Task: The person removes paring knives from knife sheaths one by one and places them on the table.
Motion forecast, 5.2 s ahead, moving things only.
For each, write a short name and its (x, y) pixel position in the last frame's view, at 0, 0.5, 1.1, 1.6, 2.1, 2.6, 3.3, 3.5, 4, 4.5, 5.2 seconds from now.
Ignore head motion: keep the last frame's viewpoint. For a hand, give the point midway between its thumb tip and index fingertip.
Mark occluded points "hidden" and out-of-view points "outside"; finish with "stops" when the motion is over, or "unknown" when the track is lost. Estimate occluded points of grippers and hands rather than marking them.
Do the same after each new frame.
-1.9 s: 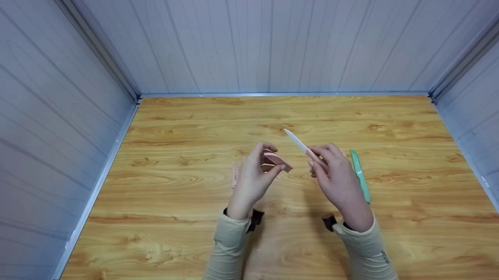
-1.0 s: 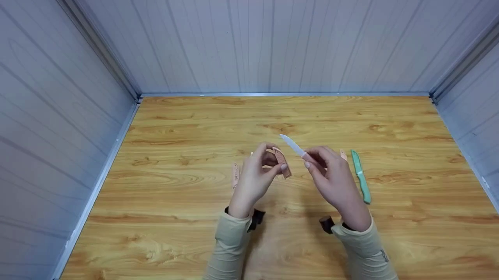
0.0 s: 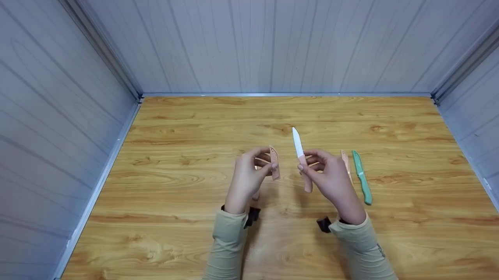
pink paring knife with white blade: (302, 159) (293, 163) (289, 163) (288, 167) (283, 170) (281, 172) (279, 173) stops
pink knife sheath: (274, 163) (274, 165) (271, 168) (272, 170) (271, 173) (271, 174) stops
left hand: (272, 156) (271, 159) (268, 162) (268, 164) (266, 167) (265, 168) (265, 171) stops
right hand: (298, 159) (289, 164) (287, 164) (287, 168) (282, 170) (279, 172) (278, 172) (276, 173) stops

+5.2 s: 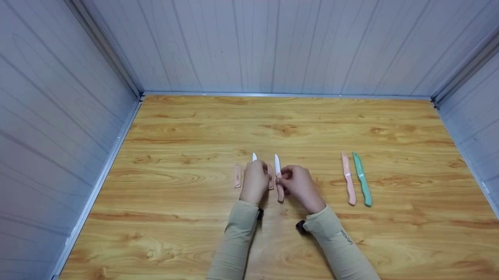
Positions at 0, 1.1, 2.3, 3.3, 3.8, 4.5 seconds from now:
left hand: (265, 173) (264, 173) (279, 161) (304, 168) (319, 172) (333, 169)
right hand: (275, 175) (278, 175) (281, 173) (307, 186) (315, 193) (328, 195)

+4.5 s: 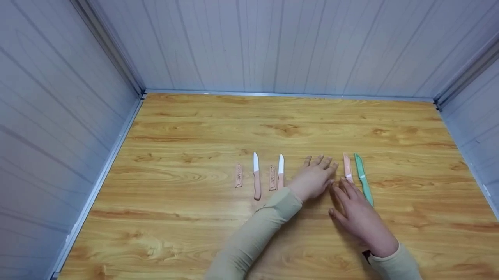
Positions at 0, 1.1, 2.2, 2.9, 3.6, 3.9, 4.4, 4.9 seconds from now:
pink knife sheath: (347, 163) (347, 163) (347, 163) (347, 163) (347, 162) (346, 161) (339, 156) (335, 160)
left hand: (334, 170) (345, 171) (343, 174) (341, 173) (349, 171) (348, 174) (345, 170) (342, 164)
right hand: (329, 196) (337, 200) (340, 190) (341, 186) (347, 185) (346, 186) (346, 184) (347, 180)

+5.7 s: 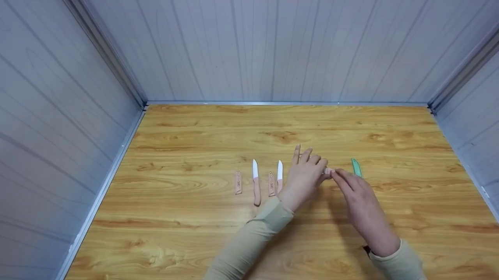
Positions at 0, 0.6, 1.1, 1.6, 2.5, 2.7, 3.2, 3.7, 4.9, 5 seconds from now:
pink paring knife with white blade: (332, 172) (318, 173) (302, 169) (302, 172) (300, 172) (302, 171) (304, 172) (305, 173) (310, 175) (310, 176)
pink knife sheath: (325, 171) (312, 173) (294, 171) (295, 172) (294, 172) (295, 171) (297, 173) (297, 174) (300, 177) (300, 176)
left hand: (325, 170) (313, 174) (299, 172) (299, 174) (299, 173) (298, 172) (297, 172) (296, 173) (300, 174) (300, 175)
right hand: (339, 182) (325, 181) (311, 183) (304, 179) (302, 169) (304, 169) (304, 170) (306, 171) (310, 173) (310, 173)

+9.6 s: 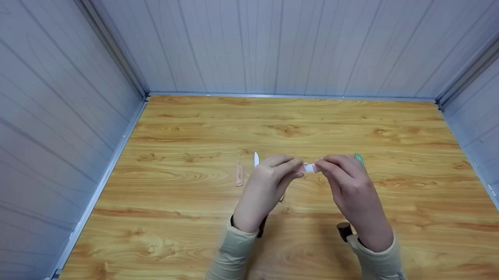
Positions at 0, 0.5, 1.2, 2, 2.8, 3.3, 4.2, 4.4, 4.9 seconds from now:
pink paring knife with white blade: (314, 168) (315, 168) (316, 168) (318, 167) (323, 166) (328, 165) (330, 161) (330, 162) (325, 164)
pink knife sheath: (301, 170) (301, 169) (301, 169) (299, 169) (293, 167) (288, 165) (283, 163) (281, 160) (280, 164)
left hand: (301, 167) (301, 167) (301, 167) (299, 167) (292, 165) (288, 163) (282, 159) (280, 156) (280, 163)
right hand: (316, 166) (317, 167) (318, 166) (319, 167) (324, 165) (328, 164) (330, 162) (329, 163) (321, 163)

